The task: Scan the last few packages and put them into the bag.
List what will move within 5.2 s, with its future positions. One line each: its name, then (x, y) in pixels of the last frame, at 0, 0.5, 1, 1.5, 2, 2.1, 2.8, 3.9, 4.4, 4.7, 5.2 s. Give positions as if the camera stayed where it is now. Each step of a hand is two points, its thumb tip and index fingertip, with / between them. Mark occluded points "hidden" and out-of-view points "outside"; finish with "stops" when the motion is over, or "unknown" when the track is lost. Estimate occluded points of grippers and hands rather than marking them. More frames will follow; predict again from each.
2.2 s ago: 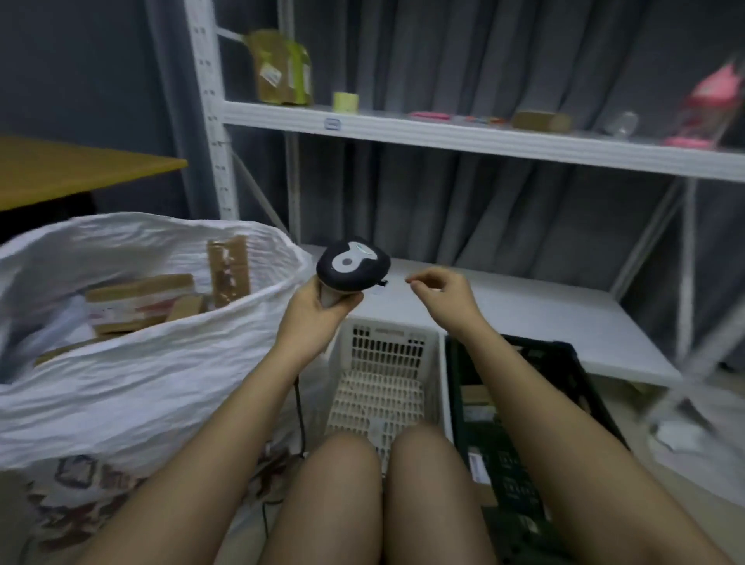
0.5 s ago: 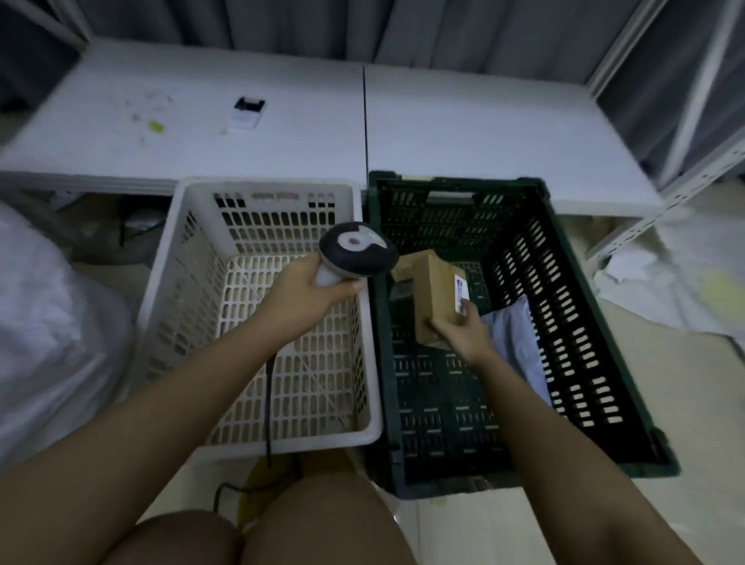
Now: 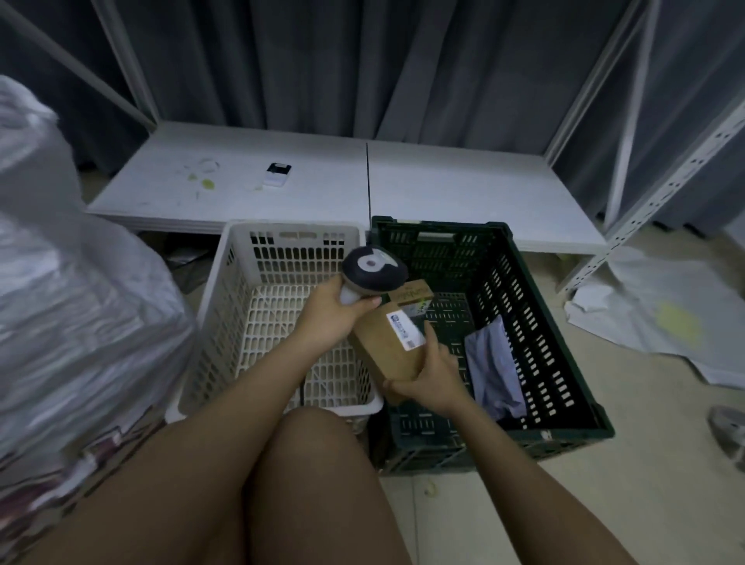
black and grey barcode scanner: (372, 273) (348, 276) (348, 277) (360, 291) (359, 291) (359, 291) (260, 206) outside (338, 227) (388, 238) (369, 255)
flat cardboard box with small label: (390, 346) (402, 320) (393, 328) (414, 295) (414, 289) (412, 289) (367, 221) outside stops
left hand: (379, 298)/(371, 280) (358, 298)/(346, 277) (358, 298)/(348, 278) (365, 313)/(363, 297) (366, 318)/(365, 297) (366, 318)/(365, 298) (280, 246)/(262, 216) outside (349, 263)/(341, 234) (393, 258)/(389, 244) (374, 269)/(370, 265)
right hand: (386, 380)/(426, 324) (410, 342)/(435, 310) (417, 358)/(422, 319) (442, 330)/(444, 298) (443, 322)/(444, 289) (443, 321)/(444, 288) (404, 267)/(412, 223) outside (441, 325)/(446, 305) (430, 331)/(436, 315) (395, 311)/(394, 279)

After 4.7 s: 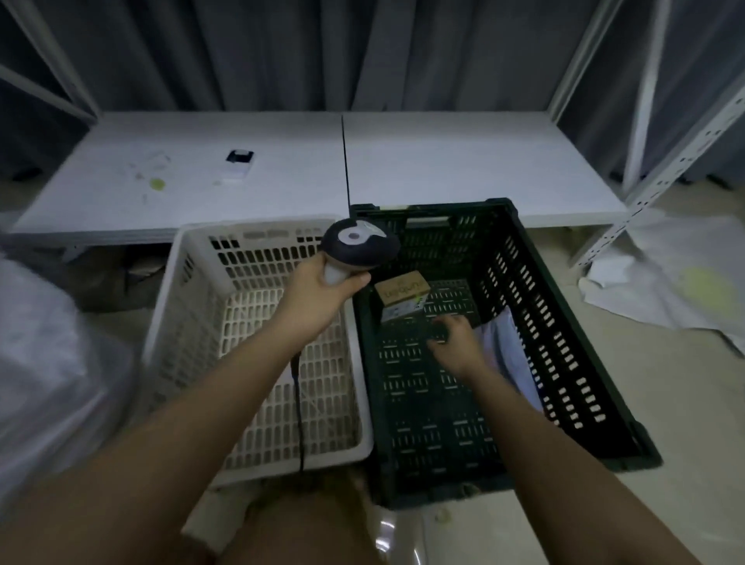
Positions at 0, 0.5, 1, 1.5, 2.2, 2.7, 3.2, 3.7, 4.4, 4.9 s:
black and grey barcode scanner: (359, 246) (348, 257) (336, 240) (283, 299) (287, 334) (285, 330) outside hidden hidden hidden
cardboard box marked 2490: (403, 295) (398, 287) (411, 278) (371, 362) (378, 326) (380, 318) (141, 161) hidden outside outside
left hand: (367, 272)/(360, 253) (354, 274)/(350, 269) (343, 257)/(338, 247) (306, 335)/(290, 299) (309, 372)/(302, 354) (309, 368)/(302, 357) outside unknown
right hand: (426, 343)/(433, 322) (388, 312)/(384, 274) (416, 271)/(438, 267) (401, 330)/(428, 304) (398, 309)/(444, 279) (401, 303)/(449, 274) (174, 142)/(295, 83) unknown

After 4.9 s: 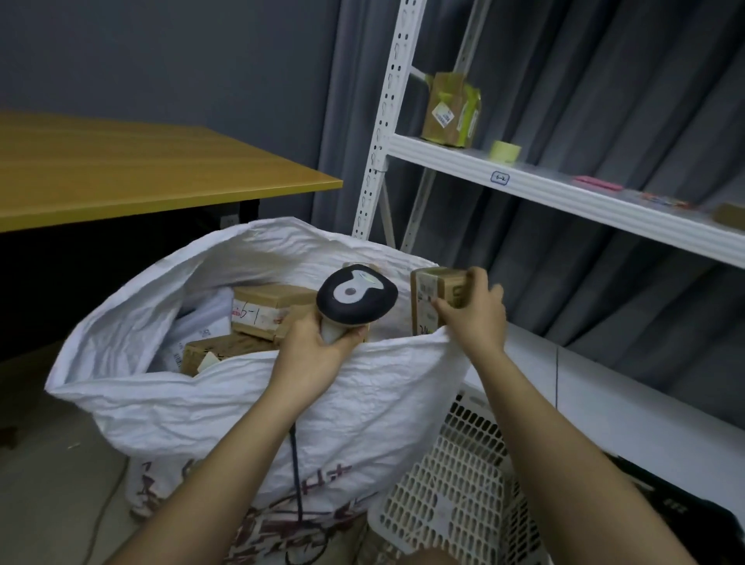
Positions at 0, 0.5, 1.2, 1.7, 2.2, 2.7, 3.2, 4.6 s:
black and grey barcode scanner: (355, 298) (365, 303) (627, 394) (694, 535) (662, 546) (639, 535) (590, 497) (615, 535)
cardboard box marked 2490: (440, 301) (422, 324) hidden hidden hidden hidden hidden hidden
grey plastic mailer: hidden hidden hidden outside outside outside (607, 561) outside
left hand: (368, 324)/(359, 306) (380, 329)/(368, 314) (640, 426)/(621, 400) outside/(686, 534) outside/(659, 548) (648, 561)/(636, 536) (606, 528)/(585, 502) outside/(615, 534)
right hand: (435, 297)/(467, 272) (407, 300)/(442, 280) (659, 455)/(672, 435) outside outside outside outside outside

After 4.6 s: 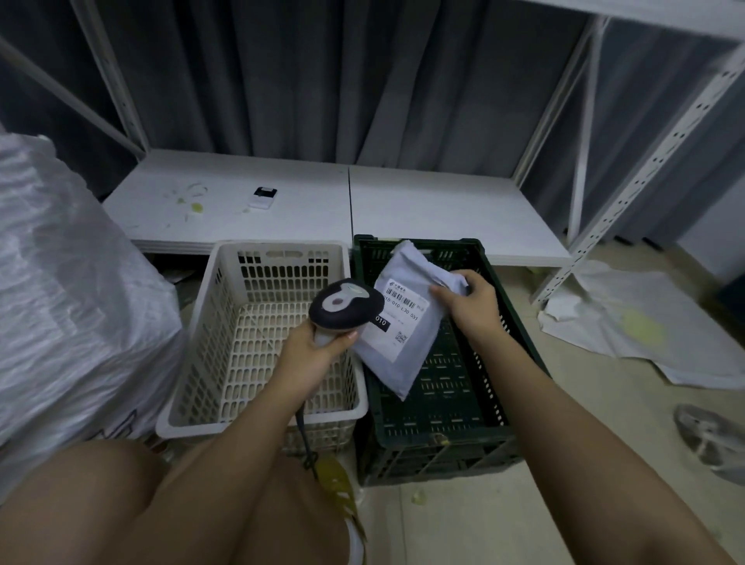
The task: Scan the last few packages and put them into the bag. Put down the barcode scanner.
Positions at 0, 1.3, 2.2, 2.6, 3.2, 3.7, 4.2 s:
black and grey barcode scanner: (345, 308) (349, 316) (91, 154) hidden hidden hidden hidden
grey plastic mailer: (404, 317) (398, 322) (225, 175) hidden outside outside outside
left hand: (358, 329)/(346, 307) (357, 343)/(354, 323) (135, 202)/(96, 170) unknown
right hand: (434, 285)/(443, 281) (428, 287)/(429, 281) (315, 120)/(320, 106) unknown

